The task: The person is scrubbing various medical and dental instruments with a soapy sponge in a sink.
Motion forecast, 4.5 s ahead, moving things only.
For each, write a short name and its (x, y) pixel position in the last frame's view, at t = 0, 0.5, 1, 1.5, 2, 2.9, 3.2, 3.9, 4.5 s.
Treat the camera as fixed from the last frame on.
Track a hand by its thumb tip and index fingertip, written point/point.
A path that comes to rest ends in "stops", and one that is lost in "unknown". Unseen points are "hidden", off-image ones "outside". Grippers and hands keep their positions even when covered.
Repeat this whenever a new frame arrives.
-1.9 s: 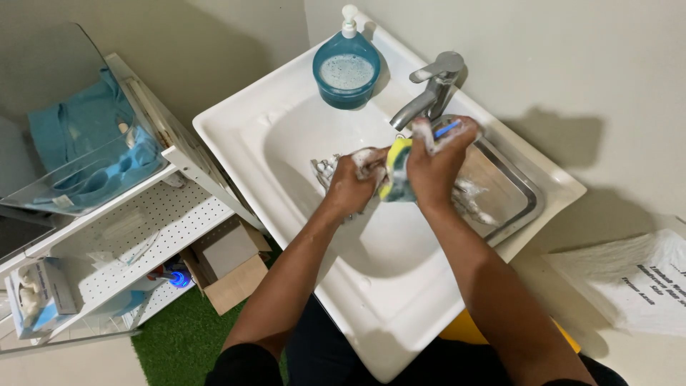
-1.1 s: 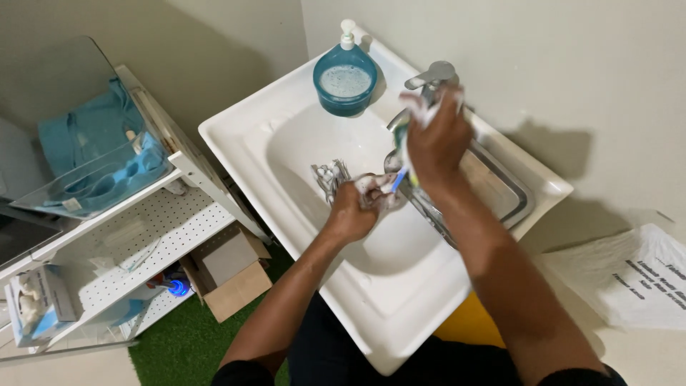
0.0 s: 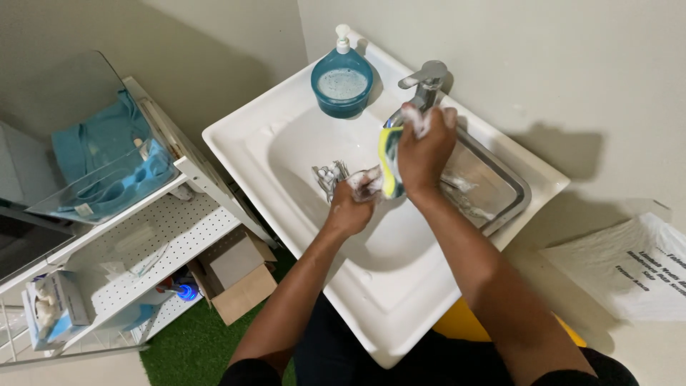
yellow and green sponge: (392, 161) (371, 199) (384, 166) (352, 149) (367, 192) (371, 170) (369, 206) (395, 144) (491, 126)
thin blue dental instrument: (370, 159) (348, 145) (338, 146) (346, 148) (352, 159) (359, 165) (342, 170) (364, 199) (345, 191)
left hand: (381, 192)/(385, 172) (348, 157)/(361, 151) (338, 151)/(339, 136) (346, 162)/(353, 162) (342, 166)/(348, 157) (344, 172)/(359, 163) (338, 165)/(344, 154) (348, 212)/(350, 191) (362, 164)/(362, 163)
right hand: (408, 116)/(416, 121) (370, 196)/(371, 176) (381, 183)/(387, 144) (355, 164)/(357, 145) (371, 214)/(363, 181) (376, 197)/(364, 172) (380, 233)/(362, 219) (401, 172)/(384, 152) (467, 146)/(504, 115)

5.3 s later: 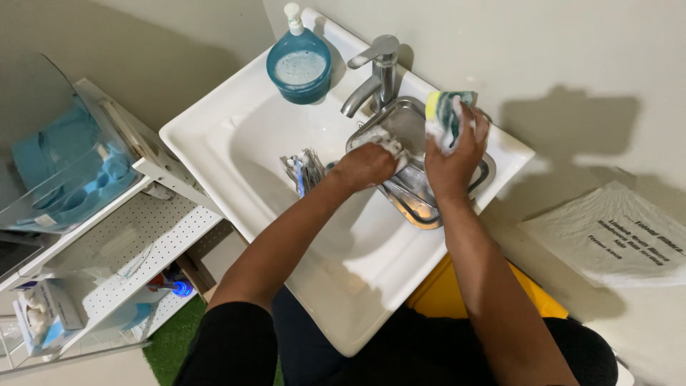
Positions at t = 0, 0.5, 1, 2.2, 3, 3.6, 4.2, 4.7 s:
yellow and green sponge: (448, 115) (424, 122) (332, 177) (325, 178) (374, 106) (339, 162) (348, 153) (341, 158)
steel dental tweezers: (392, 163) (333, 145) (318, 159) (327, 167) (333, 165) (336, 160) (328, 178) (335, 191)
left hand: (385, 168)/(383, 168) (338, 146)/(337, 142) (314, 191)/(305, 186) (317, 209)/(324, 193) (316, 213)/(324, 190) (325, 191)/(328, 183) (319, 193)/(324, 179) (323, 213)/(331, 189)
right hand: (432, 134)/(457, 101) (415, 147)/(433, 110) (345, 211)/(321, 188) (340, 196)/(314, 192) (370, 133)/(379, 96) (331, 175)/(329, 147) (349, 181)/(356, 136) (359, 181)/(333, 170)

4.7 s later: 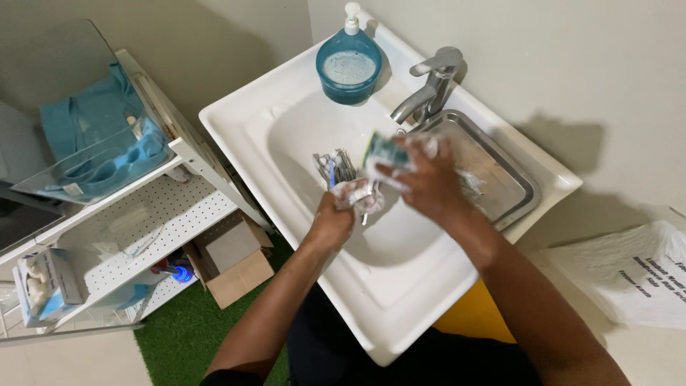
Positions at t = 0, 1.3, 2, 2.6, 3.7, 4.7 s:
yellow and green sponge: (388, 158) (383, 161) (432, 115) (364, 190) (524, 151) (539, 160)
steel dental tweezers: (372, 190) (363, 185) (364, 168) (339, 170) hidden hidden
left hand: (358, 210)/(367, 188) (353, 198)/(358, 180) (361, 202)/(368, 177) (327, 148)/(338, 141) (410, 163)/(413, 156) (414, 158)/(418, 146)
right hand: (402, 183)/(379, 168) (396, 180)/(375, 177) (424, 151)/(430, 110) (372, 219)/(360, 186) (513, 163)/(549, 141) (523, 173)/(570, 154)

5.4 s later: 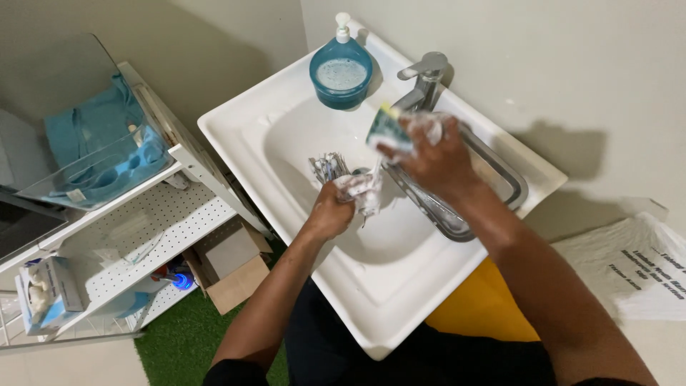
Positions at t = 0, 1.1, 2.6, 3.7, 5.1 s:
yellow and green sponge: (391, 131) (378, 128) (371, 173) (368, 175) (377, 159)
thin steel dental probe: (374, 182) (368, 174) (347, 173) (340, 169) (358, 189)
left hand: (356, 200)/(368, 183) (357, 198)/(363, 182) (352, 191)/(347, 179) (345, 186)/(334, 183) (357, 194)/(359, 183)
right hand: (396, 149)/(379, 140) (393, 143)/(368, 139) (387, 177)/(389, 162) (407, 186)/(413, 160) (377, 169)/(374, 128)

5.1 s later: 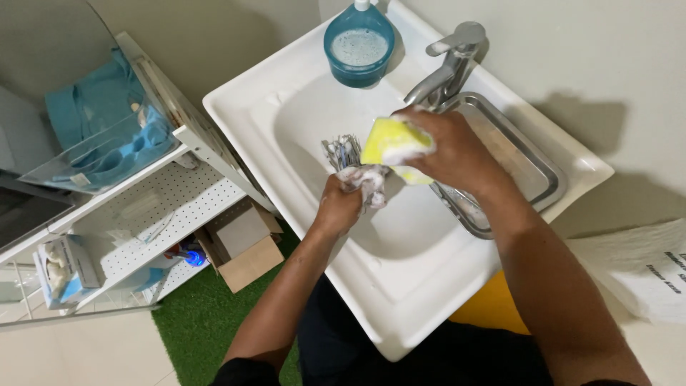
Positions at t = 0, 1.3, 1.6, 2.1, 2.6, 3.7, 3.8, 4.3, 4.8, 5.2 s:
yellow and green sponge: (398, 148) (385, 159) (395, 158) (400, 190) (401, 192) (397, 181) (398, 180) (407, 172) (401, 184) (406, 184)
thin steel dental probe: (373, 177) (371, 162) (379, 163) (367, 162) (361, 152) (366, 152) (365, 150) (354, 132) (360, 146) (367, 130)
left hand: (372, 183)/(374, 170) (358, 165)/(358, 158) (362, 153)/(373, 153) (351, 146)/(356, 137) (341, 136)/(346, 119) (335, 122)/(334, 111) (338, 125)/(335, 112) (351, 139)/(348, 115) (357, 153)/(361, 131) (363, 145)/(361, 138)
right hand: (398, 159)/(395, 112) (384, 164)/(396, 128) (397, 165)/(403, 125) (398, 191)/(398, 151) (399, 193)/(397, 158) (398, 190)/(410, 145) (401, 185)/(412, 146) (404, 177)/(424, 144) (397, 174)/(405, 154) (395, 187)/(417, 160)

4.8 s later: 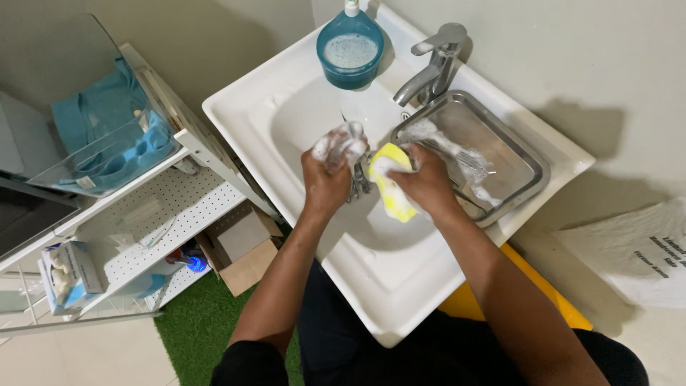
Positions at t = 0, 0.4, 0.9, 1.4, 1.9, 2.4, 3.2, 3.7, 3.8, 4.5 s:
yellow and green sponge: (393, 181) (397, 181) (437, 140) (505, 113) (523, 118) (524, 118) (517, 118) (515, 119) (517, 119) (532, 117)
thin steel dental probe: (352, 145) (359, 130) (334, 164) hidden hidden hidden hidden hidden hidden hidden
left hand: (349, 152)/(352, 130) (355, 145)/(353, 138) (332, 148)/(330, 147) (419, 148)/(419, 139) (443, 143)/(451, 139) (432, 149)/(444, 141) (443, 146)/(450, 140) (434, 156)/(442, 145) (434, 153)/(449, 142) (448, 137)/(458, 125)
right hand: (388, 172)/(396, 152) (386, 184)/(408, 158) (429, 152)/(472, 121) (517, 120)/(544, 104) (520, 142)/(562, 110) (520, 141)/(556, 115) (515, 140)/(547, 115) (515, 142)/(542, 117) (516, 141)/(545, 116) (528, 138)/(559, 124)

